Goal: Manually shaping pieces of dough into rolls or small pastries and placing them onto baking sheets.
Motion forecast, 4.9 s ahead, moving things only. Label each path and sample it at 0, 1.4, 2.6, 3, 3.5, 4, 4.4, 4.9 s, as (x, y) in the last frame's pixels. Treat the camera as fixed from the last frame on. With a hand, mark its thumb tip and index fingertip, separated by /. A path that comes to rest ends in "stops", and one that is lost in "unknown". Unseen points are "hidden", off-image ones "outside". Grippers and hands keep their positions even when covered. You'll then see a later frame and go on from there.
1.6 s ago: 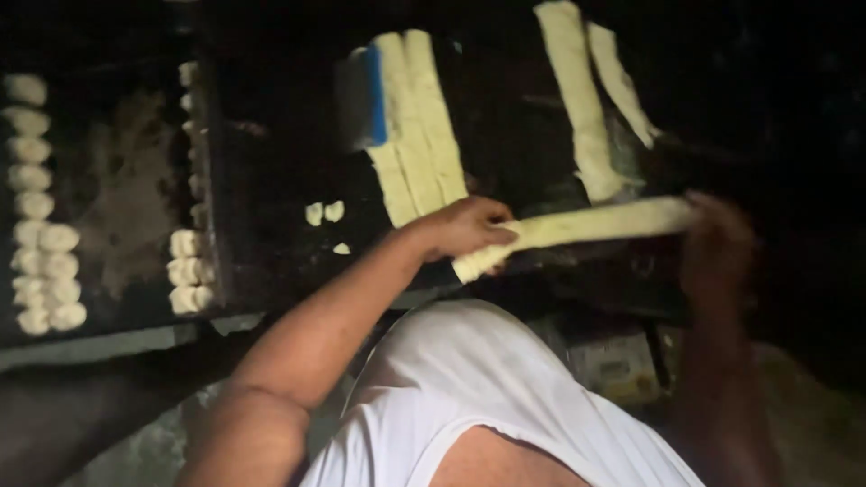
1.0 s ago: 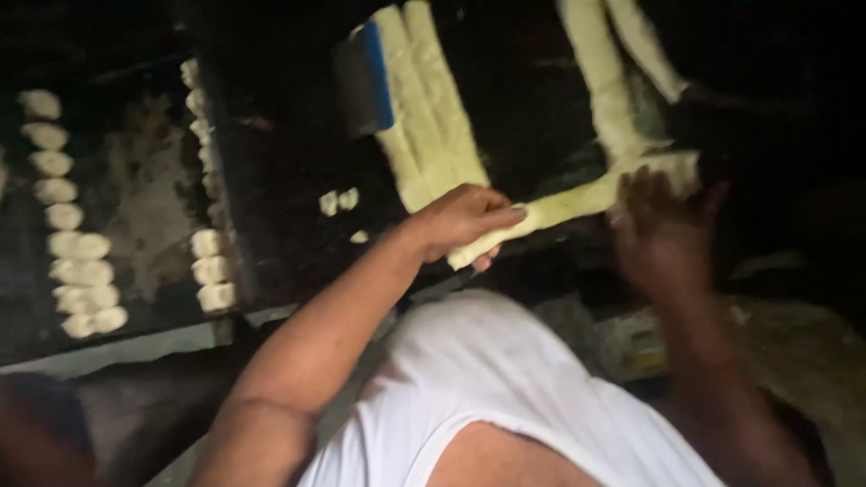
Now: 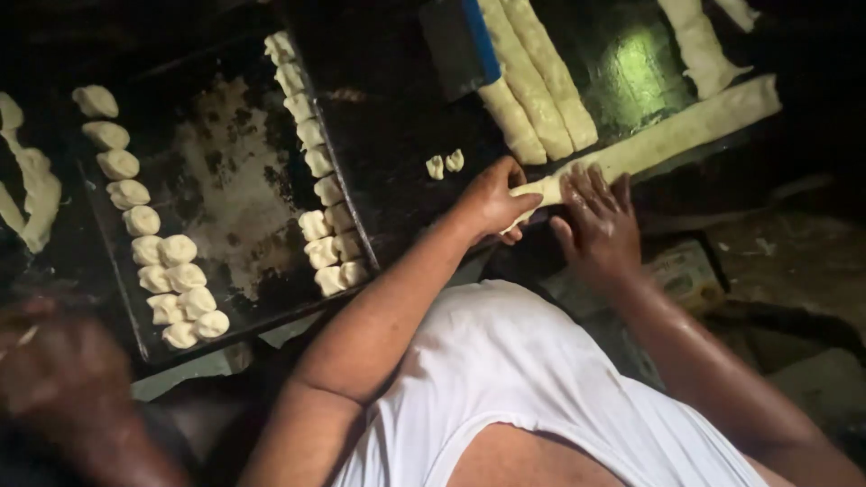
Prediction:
dough scraper with blue handle: (459, 43) (459, 43) (557, 161) (703, 127) outside outside outside (441, 89)
long flattened dough strip: (639, 149) (618, 130) hidden hidden hidden hidden hidden hidden
square dough piece: hidden hidden (465, 183) (465, 183) (465, 183) (465, 183) (448, 195) (462, 143)
left hand: (540, 197)/(522, 186) (448, 197)/(438, 173) (402, 214)/(388, 194) (450, 204)/(435, 179) (478, 189)/(462, 149) (462, 190)/(442, 158) (447, 195)/(432, 164) (427, 191)/(420, 174)
right hand: (556, 219)/(565, 178) (514, 141)/(494, 120) (586, 116)/(604, 53) (692, 93)/(710, 55) outside outside outside (460, 181)/(456, 160)

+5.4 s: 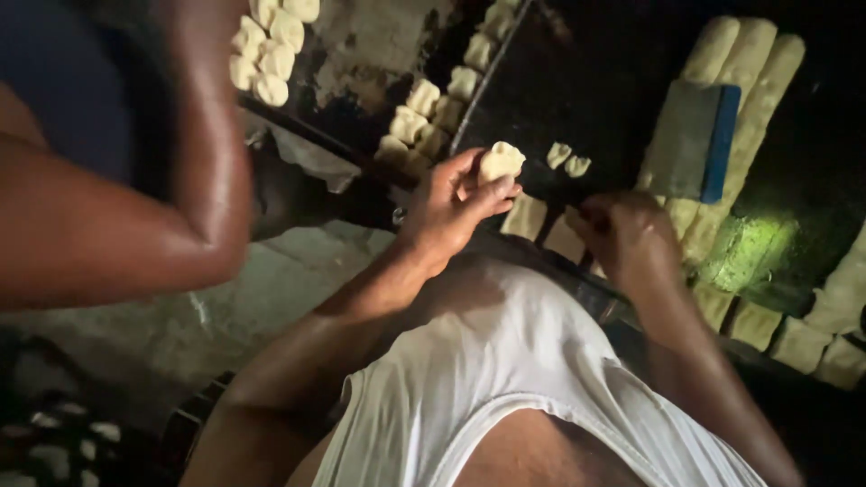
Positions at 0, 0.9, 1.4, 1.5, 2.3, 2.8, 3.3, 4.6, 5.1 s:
square dough piece: (501, 162) (562, 194) (559, 208) (574, 205) (546, 171) (451, 86) (460, 70) (383, 61) (383, 61)
square dough piece: (524, 216) (524, 216) (524, 216) (524, 216) (524, 216) (524, 216) (524, 216) (533, 183) (553, 200)
small dough scrap: (578, 166) (579, 189) hidden hidden hidden hidden hidden hidden hidden
left hand: (497, 172)/(506, 158) (576, 216)/(577, 200) (560, 187)/(565, 182) (564, 194)/(566, 186) (549, 178)/(558, 158) (445, 100)/(425, 46) (452, 67)/(464, 52) (543, 210)/(537, 194) (539, 186)/(542, 183)
right hand: (578, 216)/(586, 206) (570, 187)/(586, 173) (588, 215)/(591, 212) (593, 204)/(595, 206) (542, 208)/(566, 197) (484, 90)/(481, 72) (593, 53)/(582, 52) (548, 182)/(559, 160) (554, 201)/(565, 190)

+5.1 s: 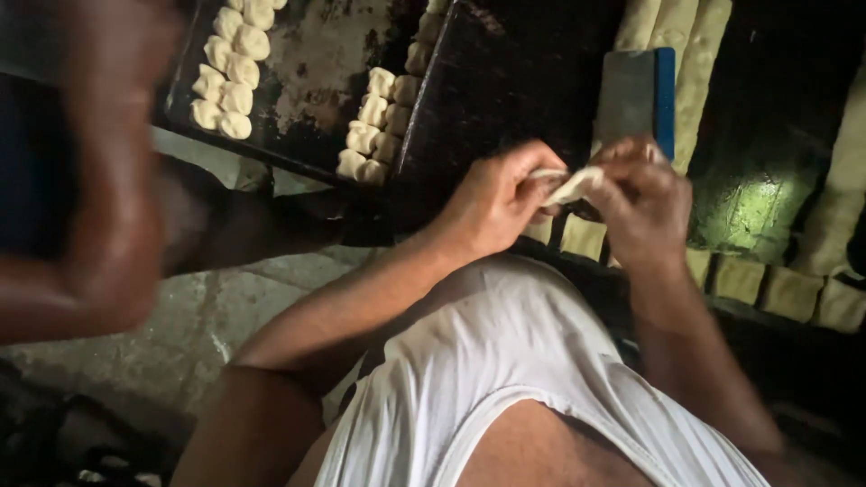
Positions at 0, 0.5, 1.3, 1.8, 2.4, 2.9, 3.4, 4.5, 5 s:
square dough piece: (568, 185) (524, 158) (431, 49) (456, 68) (460, 51) stops
square dough piece: (539, 229) (539, 229) (539, 229) (539, 229) (625, 203) (659, 192) (635, 187) (640, 177) (581, 170)
left hand: (553, 175)/(555, 171) (522, 171)/(539, 146) (414, 72)/(383, 16) (457, 43)/(457, 46) (585, 218)/(587, 199) (614, 203)/(616, 195) (606, 198)/(614, 180) (623, 195)/(608, 191) (577, 180)/(592, 154)
right hand: (570, 187)/(579, 174) (529, 186)/(544, 160) (440, 26)/(444, 25) (657, 134)/(649, 122) (622, 229)/(624, 222) outside unknown

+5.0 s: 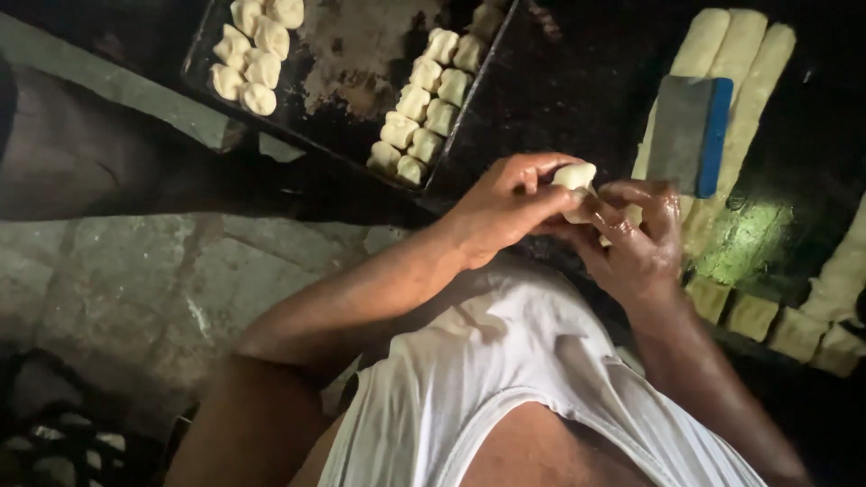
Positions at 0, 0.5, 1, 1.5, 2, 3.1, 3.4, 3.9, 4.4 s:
square dough piece: (575, 183) (535, 148) (534, 115) (533, 83) (532, 52) stops
square dough piece: (636, 270) (636, 270) (636, 270) (636, 270) (668, 300) (663, 224) (680, 242) (647, 228) (670, 227)
left hand: (570, 192)/(588, 168) (531, 159)/(518, 145) (470, 61)/(460, 22) (523, 45)/(523, 38) (652, 277)/(658, 255) (652, 230)/(657, 215) (662, 250)/(666, 241) (648, 217)/(658, 217) (663, 241)/(648, 215)
right hand: (557, 226)/(585, 195) (537, 151)/(534, 110) (543, 2)/outside (752, 225)/(747, 218) (667, 306)/(674, 303) outside (706, 244)/(710, 229) (633, 253)/(660, 228) (676, 220)/(674, 200)

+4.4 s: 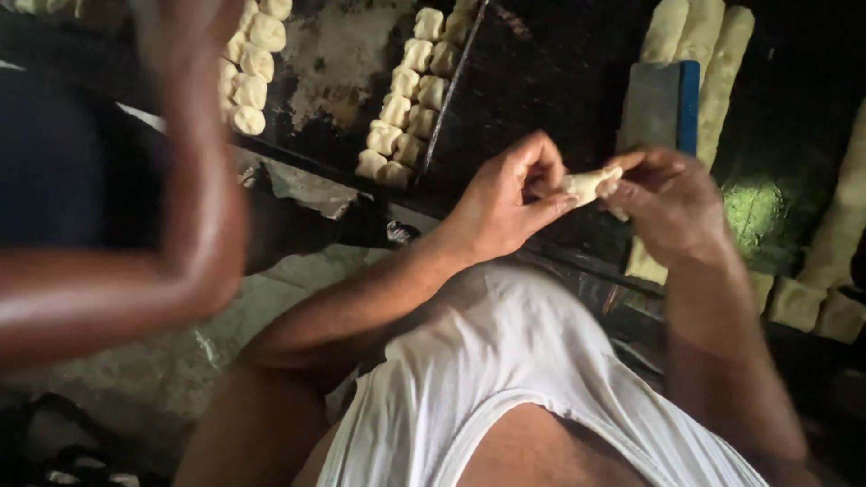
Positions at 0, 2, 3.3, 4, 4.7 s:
square dough piece: (590, 185) hidden (480, 12) stops
square dough piece: (645, 264) (645, 264) (640, 207) (617, 194) (612, 185)
right hand: (603, 181)/(604, 164) (785, 265)/(781, 254) outside (629, 193)/(641, 181) (626, 171)/(629, 160)

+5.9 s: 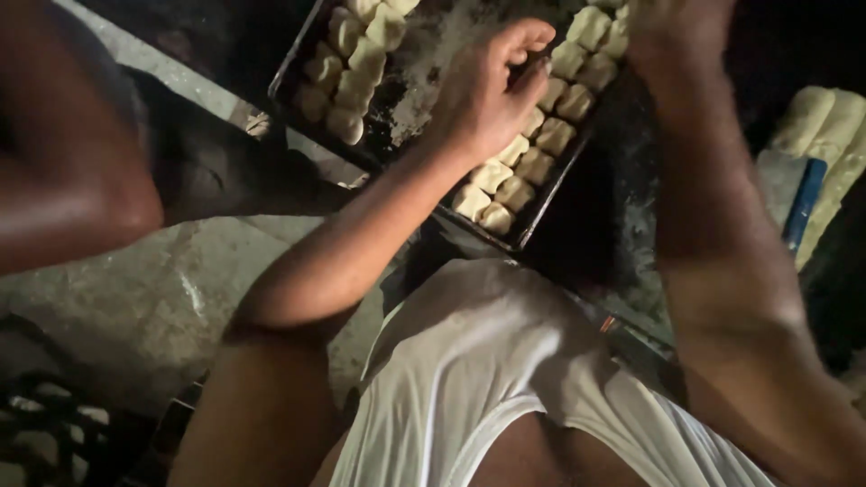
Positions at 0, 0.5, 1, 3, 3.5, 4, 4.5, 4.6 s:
square dough piece: (761, 365) (761, 365) (761, 365) (677, 229) (695, 263) (703, 278) (734, 287) (713, 291)

